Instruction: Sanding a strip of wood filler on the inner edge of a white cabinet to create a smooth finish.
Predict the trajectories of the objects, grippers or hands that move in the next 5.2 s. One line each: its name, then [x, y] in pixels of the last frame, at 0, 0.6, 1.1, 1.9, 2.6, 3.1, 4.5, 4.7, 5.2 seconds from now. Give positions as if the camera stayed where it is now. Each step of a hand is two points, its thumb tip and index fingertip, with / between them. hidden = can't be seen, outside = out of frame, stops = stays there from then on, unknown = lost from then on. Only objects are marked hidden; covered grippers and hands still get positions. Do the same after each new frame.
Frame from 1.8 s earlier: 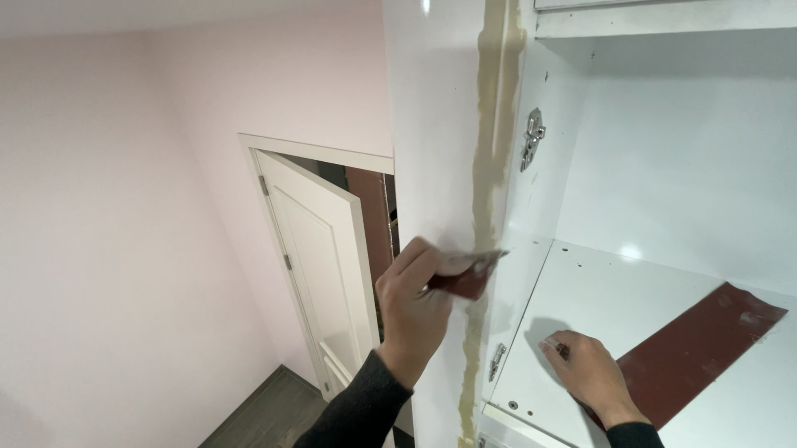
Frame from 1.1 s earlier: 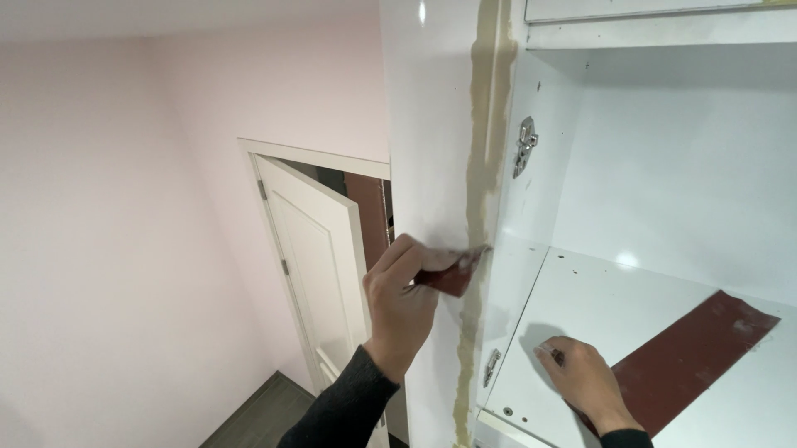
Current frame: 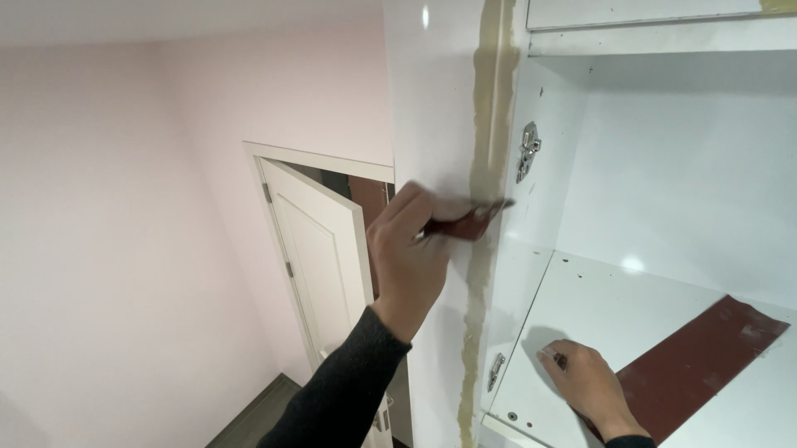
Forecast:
small folded piece of sandpaper: [470, 221] [458, 237] [473, 164] [405, 407] outside outside [502, 271] [516, 220] [506, 224]
left hand: [442, 223]/[466, 213] [432, 237]/[455, 231] [453, 161]/[467, 166] [428, 406]/[420, 419] outside outside [523, 387]/[398, 314] [491, 350]/[409, 302] [490, 349]/[415, 304]
right hand: [541, 353]/[545, 357] [541, 354]/[543, 358] [537, 357]/[539, 362] [539, 369]/[533, 360] outside outside [483, 270]/[495, 285] [500, 226]/[518, 214] [494, 217]/[531, 249]

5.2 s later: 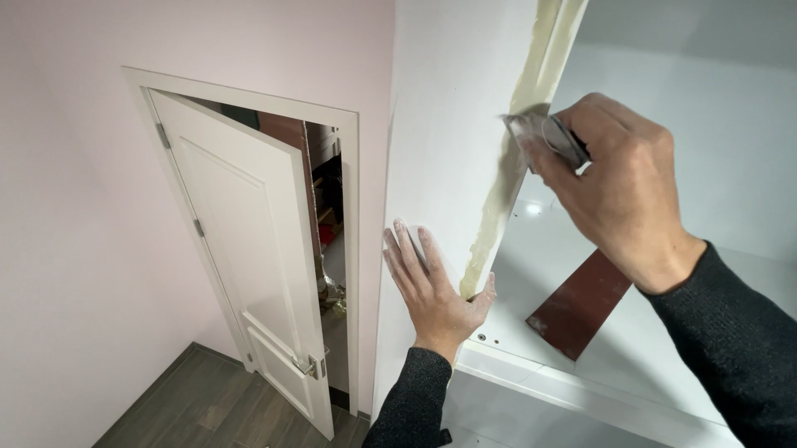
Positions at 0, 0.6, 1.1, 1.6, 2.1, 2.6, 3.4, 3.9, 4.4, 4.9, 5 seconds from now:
small folded piece of sandpaper: [545, 138] [538, 149] [542, 156] [515, 170] [513, 179] [509, 181] [546, 152] [539, 163] [509, 187] [523, 191] [546, 172]
right hand: [529, 133]/[574, 161] [518, 149]/[539, 156] [520, 146]/[543, 167] [497, 183]/[510, 172] [499, 198]/[523, 187] [499, 193]/[518, 188] [526, 148]/[556, 161] [514, 161]/[533, 167] [495, 206]/[518, 204] [502, 208]/[513, 193] [522, 177]/[546, 183]

